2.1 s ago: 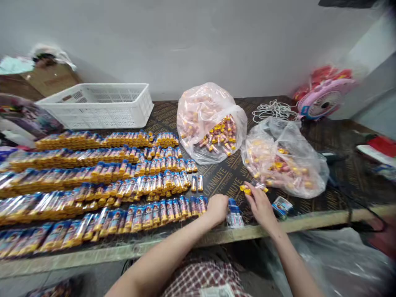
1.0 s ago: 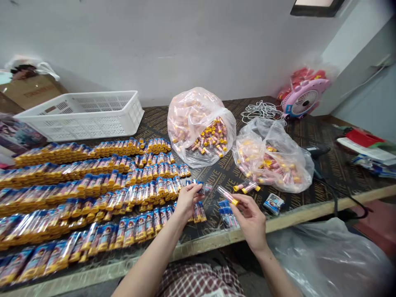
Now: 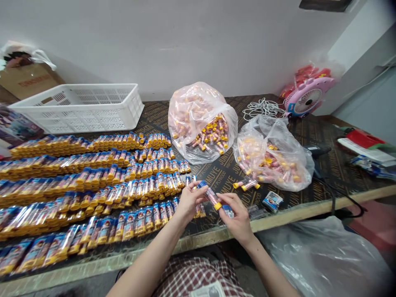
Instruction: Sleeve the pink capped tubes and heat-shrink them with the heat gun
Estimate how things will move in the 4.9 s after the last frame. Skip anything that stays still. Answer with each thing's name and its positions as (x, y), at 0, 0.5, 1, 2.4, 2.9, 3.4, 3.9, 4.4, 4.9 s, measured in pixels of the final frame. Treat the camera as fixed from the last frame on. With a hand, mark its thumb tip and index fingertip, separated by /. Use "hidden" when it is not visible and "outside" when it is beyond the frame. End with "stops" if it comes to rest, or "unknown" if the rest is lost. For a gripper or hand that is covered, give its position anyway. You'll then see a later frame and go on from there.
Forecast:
pink tube with yellow cap: (213, 199) (217, 208) (218, 208) (192, 179) stops
pink tube with yellow cap: (239, 184) (239, 184) (239, 184) (244, 188) (239, 187) (231, 190) (219, 195) (223, 204) (222, 203)
blue printed shrink sleeve: (208, 193) (216, 204) (217, 204) (191, 177) stops
blue printed shrink sleeve: hidden hidden hidden (225, 205) (223, 194) (210, 183) (214, 188) (222, 200) (220, 198)
left hand: (209, 188)/(204, 185) (221, 202)/(218, 200) (222, 203)/(219, 201) (220, 205)/(221, 205) (219, 194)/(214, 191) (206, 178)/(204, 182) (214, 183)/(210, 181) (226, 197)/(223, 200) (225, 196)/(220, 199)
right hand: (222, 207)/(217, 195) (223, 218)/(219, 190) (223, 220)/(222, 189) (240, 187)/(236, 176) (244, 195)/(242, 188) (237, 200)/(235, 192) (229, 202)/(222, 194) (228, 214)/(225, 185) (224, 213)/(225, 183)

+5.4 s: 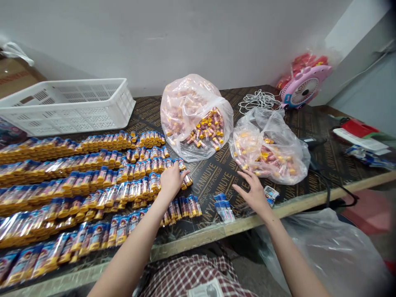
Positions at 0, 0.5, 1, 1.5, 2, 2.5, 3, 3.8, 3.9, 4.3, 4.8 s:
pink tube with yellow cap: (247, 179) (246, 177) (240, 183) (228, 190) (224, 190) (220, 191) (204, 199) (206, 207) (206, 206) (204, 196) (191, 176)
blue printed shrink sleeve: hidden (219, 201) (216, 191) (205, 182) (203, 182) (201, 183) (202, 195) (205, 203) (205, 202) (203, 192) (190, 173)
left hand: (188, 171)/(179, 168) (217, 204)/(216, 204) (214, 190)/(207, 187) (201, 176)/(200, 181) (202, 180)/(200, 182) (197, 179)/(196, 186) (203, 188)/(202, 192) (210, 197)/(205, 202) (210, 197)/(205, 202) (208, 187)/(202, 187) (205, 179)/(199, 178)
right hand: (235, 185)/(238, 173) (246, 180)/(243, 172) (234, 186)/(233, 178) (230, 195)/(228, 188) (228, 196)/(224, 188) (224, 197)/(219, 190) (214, 206)/(210, 186) (214, 216)/(211, 186) (214, 216)/(211, 185) (216, 208)/(216, 177) (251, 202)/(243, 190)

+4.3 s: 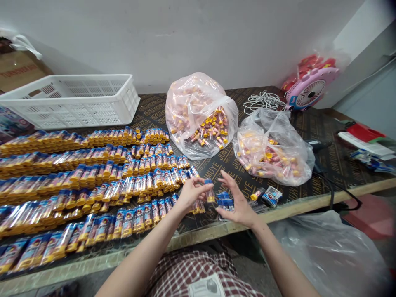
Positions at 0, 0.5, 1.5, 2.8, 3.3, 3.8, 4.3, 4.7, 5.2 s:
pink tube with yellow cap: (210, 192) (196, 173) (195, 172) hidden hidden hidden hidden hidden hidden
pink tube with yellow cap: (257, 195) (256, 196) (244, 180) (183, 213) (186, 217) (117, 165) hidden hidden hidden
small bunch of pink capped tubes: hidden hidden hidden hidden hidden hidden hidden (211, 135) (221, 144)
blue printed shrink sleeve: (209, 189) (195, 170) (194, 170) hidden hidden hidden hidden hidden hidden
blue printed shrink sleeve: hidden hidden (216, 190) (187, 205) (190, 209) (126, 162) hidden hidden hidden
left hand: (213, 184)/(207, 184) (209, 177)/(203, 176) (215, 194)/(209, 186) (186, 202)/(190, 202) (191, 207)/(194, 207) (145, 165)/(138, 165) (143, 163)/(140, 166) (152, 184)/(151, 187) (217, 210)/(217, 207)
right hand: (221, 205)/(222, 174) (254, 202)/(246, 189) (246, 183)/(245, 174) (198, 217)/(191, 190) (198, 223)/(192, 192) (197, 205)/(201, 178) (205, 159)/(207, 150) (200, 141)/(210, 130) (215, 147)/(217, 143)

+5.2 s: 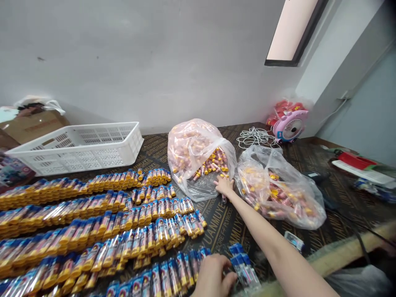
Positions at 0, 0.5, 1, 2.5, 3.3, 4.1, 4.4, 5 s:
pink tube with yellow cap: hidden (246, 241) (244, 241) (210, 263) (209, 290) (211, 289) (191, 256) hidden
pink tube with yellow cap: hidden (248, 229) hidden (251, 248) (251, 248) (251, 248) (251, 248) (252, 239)
pink tube with yellow cap: hidden (250, 214) (236, 218) stops
small bunch of pink capped tubes: (223, 182) (263, 226) (265, 232) stops
blue printed shrink sleeve: hidden hidden (240, 259) (184, 253) (207, 281) (208, 282) (190, 252) hidden
left hand: (233, 277)/(232, 270) (242, 270)/(239, 262) (241, 269)/(239, 265) (175, 245)/(176, 250) (211, 275)/(207, 278) (213, 277)/(208, 278) (203, 254)/(193, 245) (234, 264)/(235, 265)
right hand: (217, 185)/(219, 181) (253, 235)/(246, 221) (248, 246)/(242, 240) (222, 280)/(214, 267) outside/(208, 257) outside/(212, 256) (219, 274)/(221, 233) (254, 239)/(252, 234)

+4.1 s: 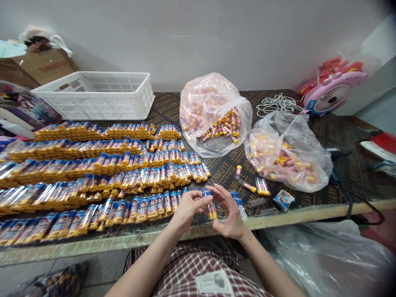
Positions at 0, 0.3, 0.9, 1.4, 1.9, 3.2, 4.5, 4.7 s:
pink tube with yellow cap: (210, 206) (196, 189) hidden hidden hidden hidden hidden hidden
pink tube with yellow cap: (249, 187) (249, 187) (249, 189) (253, 187) (254, 185) (237, 189) (224, 201) (226, 204)
blue printed shrink sleeve: (209, 202) (196, 187) hidden hidden hidden hidden hidden hidden
blue printed shrink sleeve: hidden hidden hidden (234, 200) (231, 191) (214, 180) (221, 196) (223, 200)
left hand: (214, 198)/(209, 201) (206, 189)/(198, 184) (230, 201)/(230, 203) (227, 200)/(230, 202) (228, 189)/(224, 187) (211, 174)/(207, 178) (223, 188)/(219, 194) (228, 194)/(221, 199)
right hand: (216, 219)/(215, 187) (218, 202)/(225, 175) (251, 190)/(250, 187) (252, 189)/(251, 184) (255, 191)/(256, 184) (242, 201)/(239, 191) (229, 211)/(229, 186) (229, 215)/(227, 184)

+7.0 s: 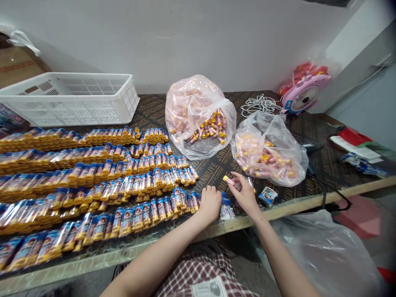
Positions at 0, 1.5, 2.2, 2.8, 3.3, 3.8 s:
pink tube with yellow cap: (230, 181) (210, 205) (189, 201) (196, 205) (197, 200) (183, 158)
blue printed shrink sleeve: (222, 202) (190, 194) (186, 194) (196, 201) (197, 196) (182, 155)
left hand: (220, 199)/(219, 198) (182, 184)/(182, 190) (185, 187)/(178, 184) (199, 200)/(195, 205) (201, 196)/(198, 201) (188, 157)/(183, 154)
right hand: (232, 184)/(231, 173) (202, 201)/(207, 182) (199, 210)/(194, 196) (202, 215)/(200, 184) (201, 210)/(203, 180) (220, 186)/(228, 166)

